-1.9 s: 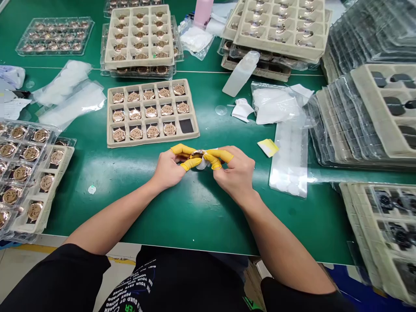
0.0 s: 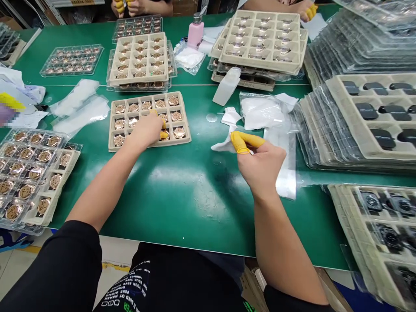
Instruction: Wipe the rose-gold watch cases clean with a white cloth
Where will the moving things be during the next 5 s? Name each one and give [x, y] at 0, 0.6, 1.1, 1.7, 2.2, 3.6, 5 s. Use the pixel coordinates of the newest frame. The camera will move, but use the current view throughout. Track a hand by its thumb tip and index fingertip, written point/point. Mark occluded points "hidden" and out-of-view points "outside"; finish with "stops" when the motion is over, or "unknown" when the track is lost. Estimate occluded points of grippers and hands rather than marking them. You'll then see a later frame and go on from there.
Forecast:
white cloth: [224, 145] [259, 55] [233, 72] [210, 129] [190, 157] [186, 160] [189, 156]
rose-gold watch case: hidden [176, 155] [176, 156] [175, 159] [179, 163] [180, 160] [179, 157]
right hand: [230, 140]/[232, 136] [248, 73]/[251, 71] [225, 98]/[227, 82] [220, 113]/[221, 112] [197, 163]/[183, 160] [186, 159]/[187, 156] [192, 150]/[193, 147]

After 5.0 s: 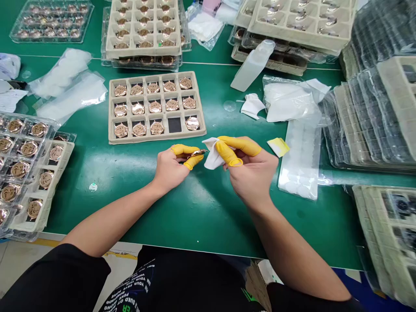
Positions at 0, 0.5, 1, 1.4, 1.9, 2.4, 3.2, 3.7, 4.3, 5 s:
white cloth: [213, 153] [210, 149] [207, 145] [205, 145] [205, 148] [226, 142] [206, 151] [217, 147] [199, 154] [207, 152]
rose-gold watch case: [197, 153] [197, 153] [183, 152] [193, 153] [193, 156] [194, 150] [194, 158] [194, 152] [190, 160] [197, 151]
left hand: [203, 159]/[200, 153] [202, 158]/[197, 152] [197, 152]/[194, 147] [199, 159]/[198, 151] [202, 162]/[201, 154] [206, 153]/[197, 148] [204, 164]/[202, 158] [200, 158]/[200, 150] [195, 161]/[200, 160] [204, 158]/[200, 151]

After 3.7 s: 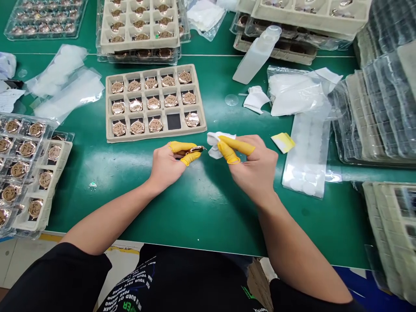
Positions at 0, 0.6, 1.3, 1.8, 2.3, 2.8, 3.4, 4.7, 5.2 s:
white cloth: [218, 144] [199, 152] [207, 150] [208, 153] [246, 135] [215, 153] [202, 161] [229, 140] [253, 136]
rose-gold watch case: [194, 150] [190, 158] [196, 149] [194, 150] [190, 148] [189, 147] [194, 153] [173, 120] [173, 120]
left hand: [200, 156]/[199, 147] [195, 159]/[200, 158] [203, 156]/[200, 148] [203, 155]/[196, 141] [201, 152]/[190, 137] [201, 152]/[194, 137] [207, 157]/[192, 150] [178, 108]/[183, 98] [170, 118]/[163, 108]
right hand: [223, 148]/[218, 143] [213, 159]/[198, 152] [209, 152]/[205, 147] [221, 151]/[214, 149] [249, 134]/[246, 132] [218, 149]/[220, 137] [203, 153]/[203, 152] [233, 137]/[233, 132] [253, 136]/[266, 124]

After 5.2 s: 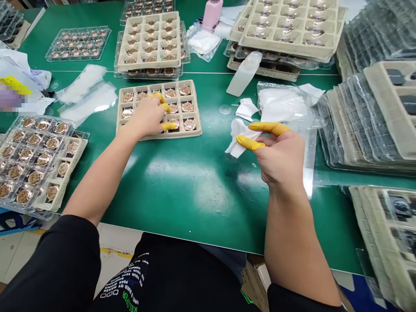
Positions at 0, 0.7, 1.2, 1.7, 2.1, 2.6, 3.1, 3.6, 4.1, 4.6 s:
white cloth: [239, 139] [225, 140] [220, 145] [202, 152] [201, 154] [200, 151] [206, 149] [200, 154] [207, 152] [199, 148]
rose-gold watch case: [157, 128] [156, 126] [189, 147] [188, 151] [184, 155] [184, 156] [189, 152] [189, 150] [191, 152] [187, 153]
left hand: [170, 123]/[166, 116] [160, 129]/[157, 120] [194, 151]/[189, 147] [194, 156]/[192, 153] [193, 161]/[195, 155] [193, 161]/[196, 156] [194, 159]/[196, 153] stops
right hand: [237, 138]/[249, 129] [227, 142]/[237, 134] [223, 147]/[226, 136] [203, 156]/[200, 147] [203, 160]/[194, 160] [206, 160]/[195, 156] [209, 158]/[196, 150] [204, 154]/[196, 147] [217, 158]/[205, 155] [204, 157]/[194, 150]

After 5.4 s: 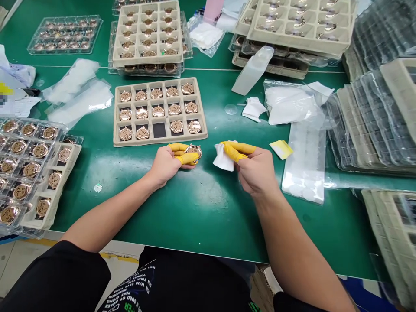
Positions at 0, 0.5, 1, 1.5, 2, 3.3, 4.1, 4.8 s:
white cloth: [224, 157] [205, 157] [213, 150] [208, 155] [212, 155] [237, 160] [266, 46] [264, 48]
rose-gold watch case: [193, 153] [191, 164] [194, 158] [193, 150] [199, 156] [141, 132] [159, 130] [159, 130]
rose-gold watch case: [142, 133] [142, 133] [142, 133] [142, 133] [142, 133] hidden [195, 147] [196, 147]
left hand: [203, 157]/[196, 152] [201, 167]/[200, 163] [201, 164]/[198, 157] [200, 156]/[194, 150] [202, 163]/[200, 157] [149, 134]/[148, 124] [206, 153]/[199, 140] [206, 152]/[197, 147]
right hand: [224, 150]/[225, 144] [203, 163]/[195, 161] [205, 159]/[199, 156] [207, 154]/[207, 147] [220, 161]/[208, 157] [237, 157]/[239, 149] [247, 83]/[254, 60] [241, 78]/[257, 55]

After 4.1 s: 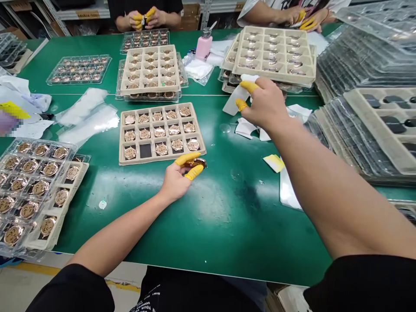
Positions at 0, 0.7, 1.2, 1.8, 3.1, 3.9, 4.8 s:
white cloth: [250, 80] [249, 81] [223, 165] [218, 170] [216, 168] [218, 166] [215, 170]
rose-gold watch case: [196, 164] [197, 163] [204, 170] [202, 175] stops
left hand: [207, 169]/[200, 157] [206, 168]/[198, 163] [209, 176]/[210, 169] [207, 179]/[211, 174] [203, 179]/[207, 173] stops
right hand: [238, 108]/[242, 90] [233, 104]/[244, 86] [232, 164]/[235, 155] [223, 174]/[210, 174] [222, 175]/[209, 175] [225, 173]/[215, 173] [219, 174]/[208, 171]

